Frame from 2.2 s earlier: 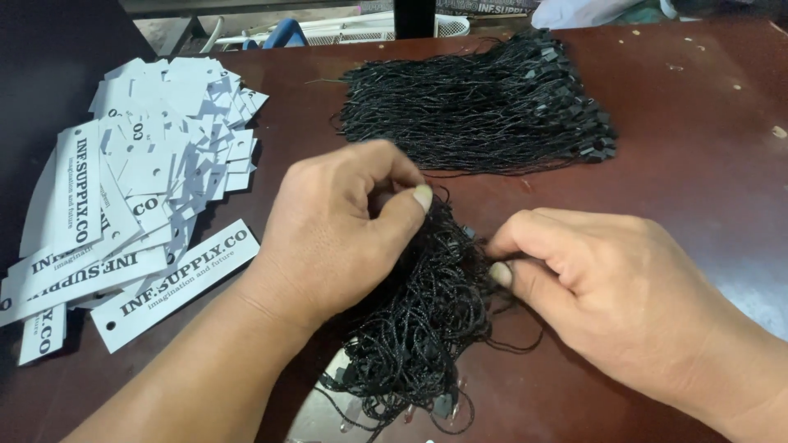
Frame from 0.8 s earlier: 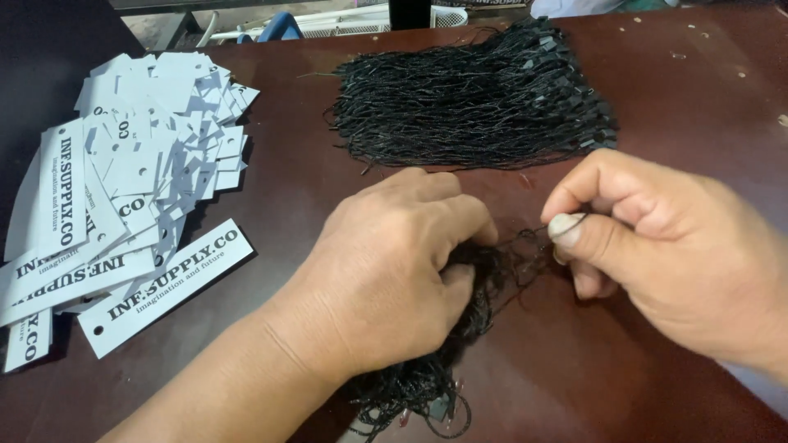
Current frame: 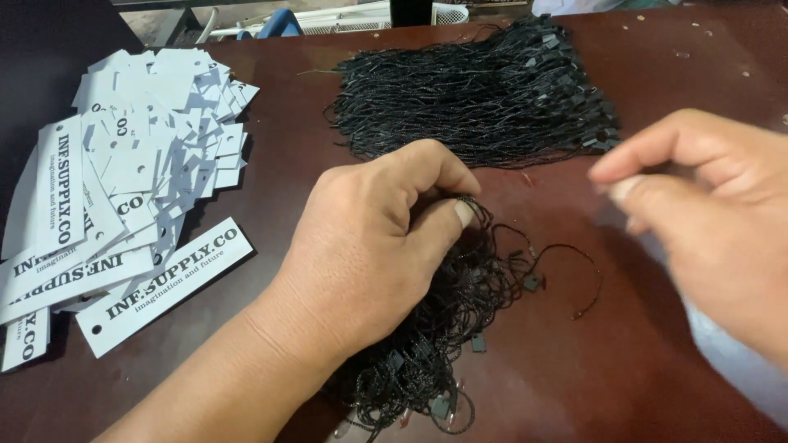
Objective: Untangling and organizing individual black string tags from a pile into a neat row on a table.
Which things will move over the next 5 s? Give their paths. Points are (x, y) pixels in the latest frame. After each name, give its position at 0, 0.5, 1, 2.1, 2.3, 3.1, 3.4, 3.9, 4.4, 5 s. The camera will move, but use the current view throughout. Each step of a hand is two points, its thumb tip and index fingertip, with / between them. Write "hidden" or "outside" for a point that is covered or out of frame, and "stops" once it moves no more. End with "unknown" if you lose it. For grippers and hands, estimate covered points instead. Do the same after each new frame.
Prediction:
tangled pile of black string tags: (428, 320) (427, 315) (421, 324) (413, 338) (436, 322) stops
black string tag: (560, 249) (517, 253) (538, 257) (559, 187) (539, 156) (502, 169) (495, 173) (494, 163) stops
left hand: (462, 206)/(468, 206) (437, 204)/(452, 203) (483, 178)/(457, 129) (506, 240)/(518, 248) (460, 174)/(456, 192) (377, 173)/(390, 186) (369, 180)/(377, 197) (375, 176)/(371, 188) (375, 156)/(361, 170) (376, 166)/(398, 171)
right hand: (621, 183)/(598, 173) (536, 258)/(548, 266) (563, 234)/(564, 255) (648, 155)/(647, 153) (637, 153)/(640, 157) (630, 161)/(621, 163) (620, 159)/(616, 163) (618, 152)/(623, 155) (612, 139)/(623, 154) (514, 243)/(491, 226)

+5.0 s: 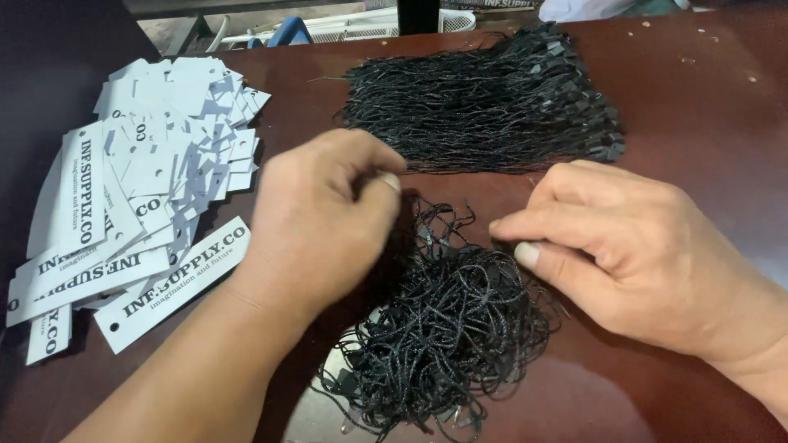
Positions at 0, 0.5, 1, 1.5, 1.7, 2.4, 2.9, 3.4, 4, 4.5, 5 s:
tangled pile of black string tags: (437, 330) (448, 330) (461, 342) (446, 338) (438, 344) (454, 345) (439, 340) (438, 338) (433, 347) (429, 352) (435, 345)
black string tag: hidden (519, 256) (513, 235) (526, 216) (543, 216) (524, 208) (558, 171) (550, 174) (560, 192) (572, 197) (569, 196)
left hand: (382, 173)/(404, 177) (443, 211)/(439, 225) (487, 243)/(490, 248) (443, 254)/(476, 253) (441, 268)/(472, 276) (541, 241)/(554, 191) (504, 206)/(499, 230) (503, 213)/(495, 230) (506, 251)/(493, 262) (491, 282)/(505, 266) (500, 254)/(505, 254)
right hand: (516, 248)/(494, 232) (528, 245)/(545, 257) (529, 237)/(535, 223) (583, 202)/(583, 187) (592, 168)/(597, 155) (549, 177)/(558, 176) (642, 130)/(651, 127) (638, 127)/(640, 132) (661, 125)/(667, 122) (697, 116)/(702, 110) (681, 124)/(682, 116)

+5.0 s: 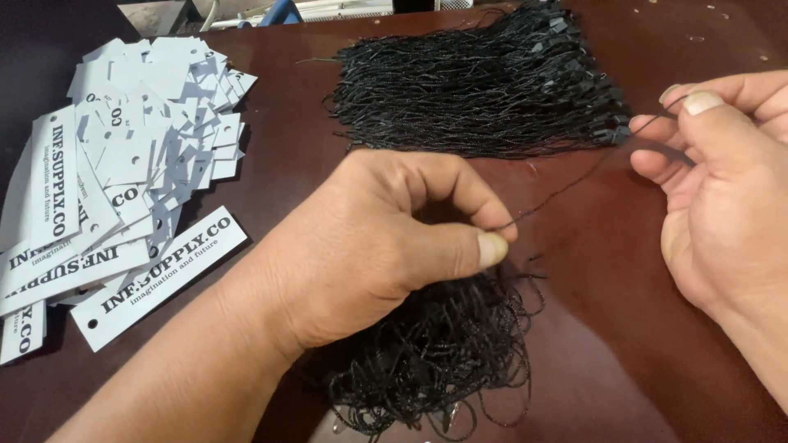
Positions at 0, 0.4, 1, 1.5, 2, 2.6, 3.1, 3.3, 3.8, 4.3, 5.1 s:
tangled pile of black string tags: (433, 338) (443, 339) (460, 318) stops
black string tag: (576, 181) (564, 170) (549, 168) (513, 129) (491, 160) (487, 150) (489, 144) (489, 144) hidden hidden hidden
left hand: (503, 243)/(509, 243) (489, 212)/(466, 213) (477, 220)/(466, 235) (366, 143)/(363, 169) (369, 163)/(365, 177) (355, 147)/(366, 156) (363, 134)/(355, 148) (329, 116)/(347, 116) (376, 197)/(415, 204) (395, 189)/(396, 204) (370, 172)/(389, 176)
right hand: (695, 103)/(698, 94) (675, 108)/(680, 99) (664, 111)/(668, 102) (685, 103)/(684, 93) (607, 154)/(611, 159) (617, 138)/(614, 150) (618, 129)/(626, 146) (644, 119)/(631, 140) (618, 162)/(589, 146) (659, 151)/(626, 138) (646, 157)/(618, 138)

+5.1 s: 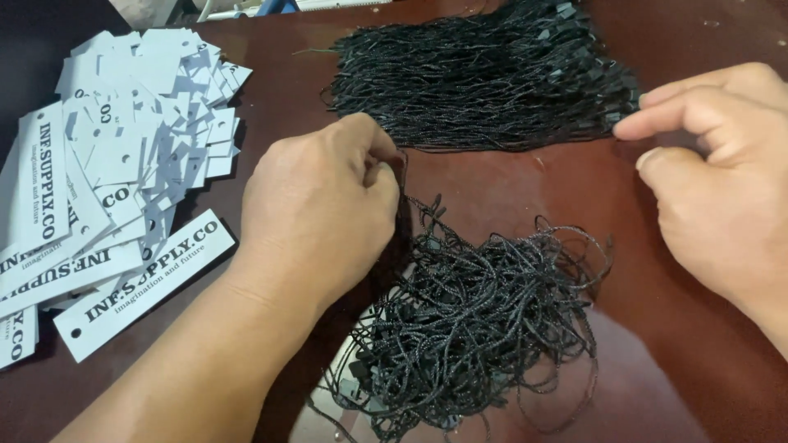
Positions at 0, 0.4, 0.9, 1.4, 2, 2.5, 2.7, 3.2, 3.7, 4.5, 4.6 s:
tangled pile of black string tags: (468, 314) (468, 314) (468, 314) (481, 315) (476, 287) (485, 299) (494, 298) (465, 282) (459, 278) (480, 292) (480, 305)
black string tag: hidden hidden hidden hidden hidden hidden hidden hidden (501, 303) (530, 223) (533, 217)
left hand: (368, 168)/(388, 173) (462, 188)/(431, 199) (432, 201)/(433, 207) (506, 351)/(477, 260) (471, 208)/(474, 201) (476, 207)/(471, 158) (526, 362)/(525, 275) (438, 212)/(427, 227) (419, 204)/(435, 208) (508, 240)/(511, 187) (518, 245)/(497, 215)
right hand: (657, 151)/(627, 131) (563, 199)/(555, 166) (596, 170)/(581, 155) (585, 171)/(573, 164) (546, 233)/(531, 189) (575, 196)/(550, 181) (586, 178)/(570, 176) (515, 285)/(536, 296) (512, 291)/(518, 318) (543, 226)/(535, 213) (555, 218)/(541, 207)

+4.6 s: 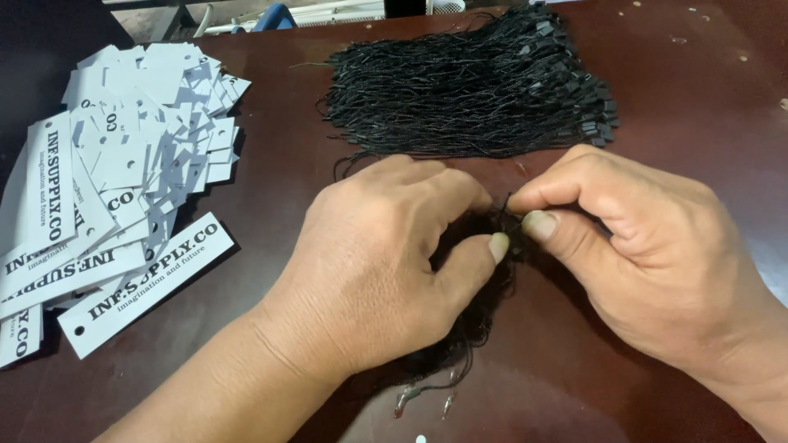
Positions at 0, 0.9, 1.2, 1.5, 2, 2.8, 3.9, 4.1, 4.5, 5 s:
tangled pile of black string tags: (462, 295) (452, 310) (455, 325) (446, 330) (442, 318) (432, 316) stops
black string tag: (511, 215) (517, 213) (518, 216) (528, 216) (543, 161) (530, 142) (514, 129) (515, 130) (467, 148) (462, 158)
left hand: (495, 240)/(477, 214) (531, 259)/(539, 151) (542, 266)/(512, 244) (530, 246)/(494, 252) (501, 195)/(490, 224) (446, 164)/(420, 199) (375, 150)/(377, 181) (379, 148)/(381, 167) (329, 141)/(323, 170) (332, 158)/(326, 174)
right hand: (530, 216)/(518, 207) (529, 209)/(533, 197) (529, 215)/(535, 209) (542, 188)/(553, 190) (610, 137)/(619, 136) (655, 118)/(659, 114) (662, 113)/(666, 111) (664, 115)/(665, 112) (603, 147)/(599, 146) (586, 151)/(594, 162)

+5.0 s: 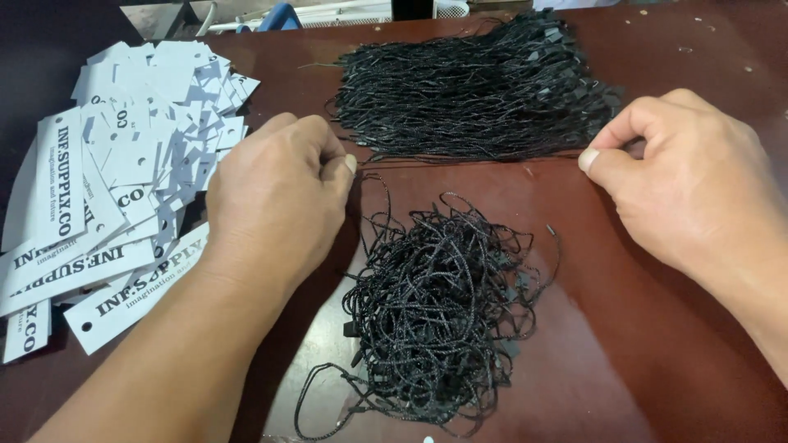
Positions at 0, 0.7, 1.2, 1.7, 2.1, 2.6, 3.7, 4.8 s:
tangled pile of black string tags: (437, 314) (437, 314) (437, 314) (452, 324) (449, 326) (451, 319) (453, 325) (457, 322)
left hand: (341, 158)/(334, 174) (350, 139)/(334, 158) (342, 139)/(341, 134) (499, 267)/(476, 278) (486, 237)/(476, 232) (469, 212)/(473, 206) (487, 229)/(481, 206) (498, 211)/(476, 235)
right hand: (594, 155)/(600, 167) (593, 139)/(607, 141) (620, 126)/(623, 127) (617, 126)/(623, 133) (605, 125)/(612, 133) (499, 216)/(492, 203) (488, 230)/(489, 218) (498, 217)/(516, 225)

